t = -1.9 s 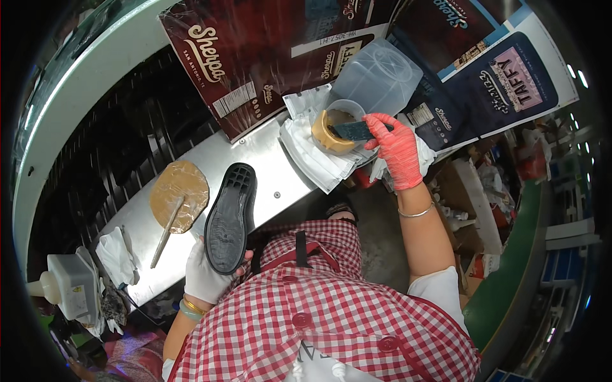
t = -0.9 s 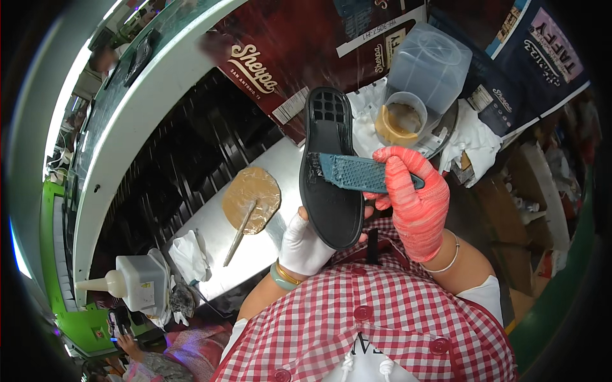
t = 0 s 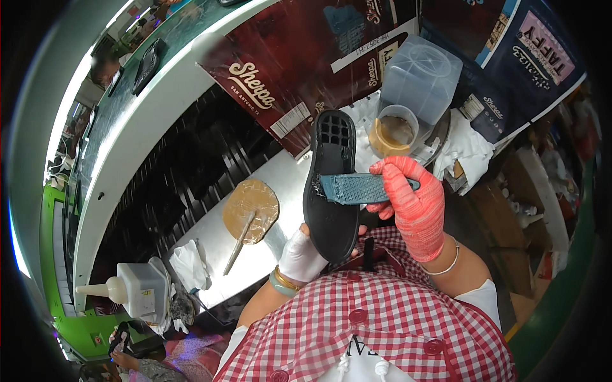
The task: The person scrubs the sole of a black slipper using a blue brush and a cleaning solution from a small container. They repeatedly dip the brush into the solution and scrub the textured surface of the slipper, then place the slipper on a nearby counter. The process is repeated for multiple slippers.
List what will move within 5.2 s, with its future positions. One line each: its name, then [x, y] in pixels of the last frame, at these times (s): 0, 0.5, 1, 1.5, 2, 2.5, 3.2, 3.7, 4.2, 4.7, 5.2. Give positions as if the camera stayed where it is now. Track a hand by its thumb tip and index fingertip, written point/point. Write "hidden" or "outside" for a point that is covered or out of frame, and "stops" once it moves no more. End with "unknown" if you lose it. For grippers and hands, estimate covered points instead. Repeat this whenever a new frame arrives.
blue brush: [361, 188] [346, 221] [319, 238] [284, 235] [288, 222] [324, 212] [313, 236] [389, 156] [360, 171] [318, 191] [408, 136]
black slipper sole: [333, 186] [330, 186] [333, 207] [311, 232] [302, 224] [302, 223] [308, 233] [141, 163] [104, 118] stops
black slipper sole: hidden hidden hidden hidden hidden hidden hidden [61, 218] [61, 218] [84, 185] [61, 184]
left hand: [301, 225]/[343, 202] [285, 214]/[335, 198] [282, 213]/[324, 209] [280, 212]/[306, 228] [270, 204]/[287, 228] [271, 200]/[287, 230] [271, 219]/[296, 240] [93, 222]/[121, 179] [74, 182]/[72, 176] [83, 195]/[79, 202] [88, 211]/[91, 183]
right hand: [387, 166]/[374, 169] [367, 201]/[357, 205] [330, 219]/[324, 221] [282, 218]/[287, 219] [287, 205]/[292, 209] [327, 195]/[330, 200] [347, 254]/[334, 233] [439, 188]/[422, 159] [387, 190]/[386, 172] [332, 215]/[331, 196] [426, 133]/[421, 128]

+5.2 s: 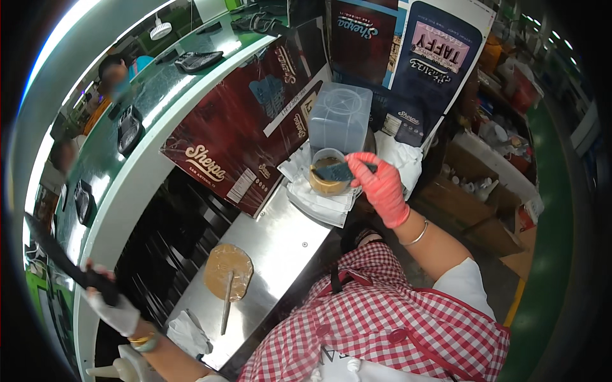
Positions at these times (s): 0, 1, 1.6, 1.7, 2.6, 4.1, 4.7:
blue brush: [339, 171] [327, 198] [302, 244] [302, 247] [299, 269] [346, 165] [336, 186]
black slipper sole: [65, 260] [278, 241] [275, 237] [273, 236] [303, 254] [253, 264] [274, 246]
left hand: [89, 287]/[84, 263] [257, 260]/[281, 242] [242, 262]/[277, 236] [241, 259]/[274, 234] [258, 248]/[303, 237] [225, 275]/[246, 256] [253, 265]/[277, 248]
right hand: [352, 164]/[349, 161] [342, 171]/[336, 178] [309, 226]/[305, 229] [310, 231]/[305, 233] [295, 246]/[297, 254] [355, 150]/[354, 152] [351, 160]/[345, 169]

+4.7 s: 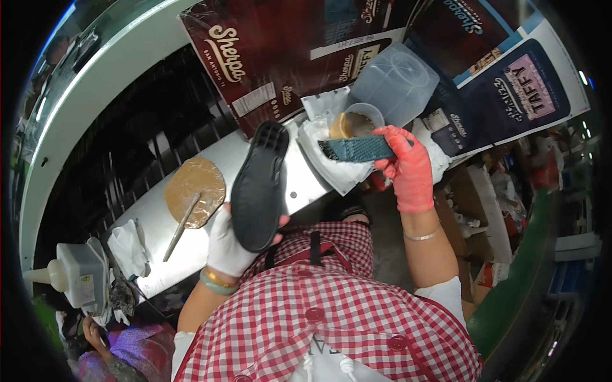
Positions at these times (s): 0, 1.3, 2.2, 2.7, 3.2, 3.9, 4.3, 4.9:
blue brush: [361, 149] [320, 145] [275, 231] [241, 224] [232, 214] [269, 191] [234, 227] [307, 151]
black slipper sole: [260, 186] [270, 182] [281, 188] [274, 219] [256, 219] [259, 221] [258, 230] [177, 195]
left hand: [225, 199]/[261, 189] [247, 225]/[286, 188] [238, 200]/[272, 186] [238, 194]/[268, 208] [233, 219]/[242, 205] [227, 212]/[232, 197] [222, 203]/[235, 200] [233, 237]/[192, 180]
right hand: [393, 129]/[380, 135] [349, 126]/[334, 127] [292, 216]/[284, 215] [245, 205]/[247, 209] [233, 196]/[236, 202] [283, 180]/[280, 180] [272, 246]/[258, 231] [352, 140]/[336, 130]

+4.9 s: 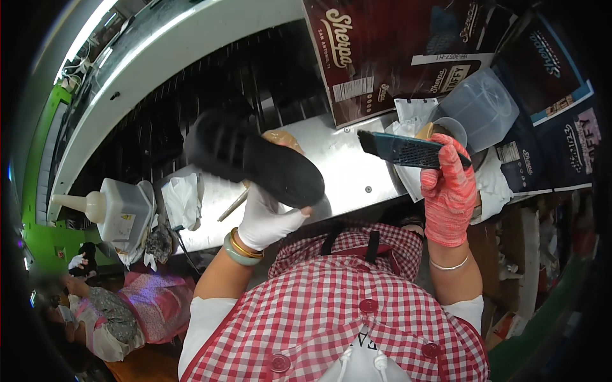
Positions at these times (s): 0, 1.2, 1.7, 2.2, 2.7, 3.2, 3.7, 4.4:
blue brush: [406, 150] [406, 154] [392, 155] [409, 161] [405, 168] [460, 161] [402, 164] [383, 200]
black slipper sole: [256, 160] [191, 88] [186, 0] stops
black slipper sole: hidden [72, 103] [72, 103] [80, 98] [77, 84] [372, 167] [389, 180] [376, 176]
left hand: [314, 213]/[283, 149] [103, 150]/[175, 74] [123, 63]/[119, 50] [93, 99]/[79, 108] [68, 102]/[74, 101] [318, 215]/[336, 157] [380, 201]/[381, 164] [352, 177]/[376, 170]
right hand: [449, 151]/[435, 138] [444, 156]/[429, 148] [424, 151]/[411, 149] [437, 160]/[428, 157] [437, 169]/[427, 164] [501, 177]/[488, 159] [413, 185]/[420, 169] [402, 214]/[397, 204]

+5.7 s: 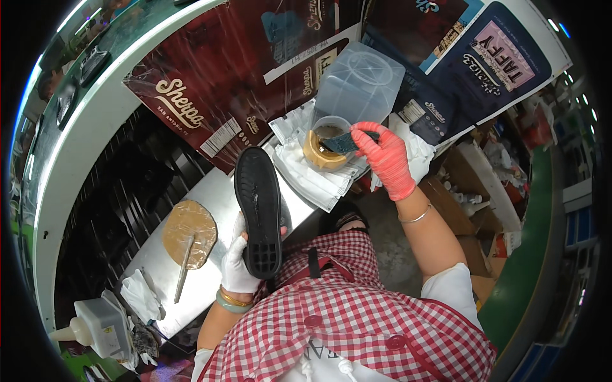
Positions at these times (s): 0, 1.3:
blue brush: [344, 142] [290, 216]
left hand: [243, 233]/[253, 206] [219, 234]/[257, 208]
right hand: [356, 133]/[355, 130] [312, 193]/[301, 198]

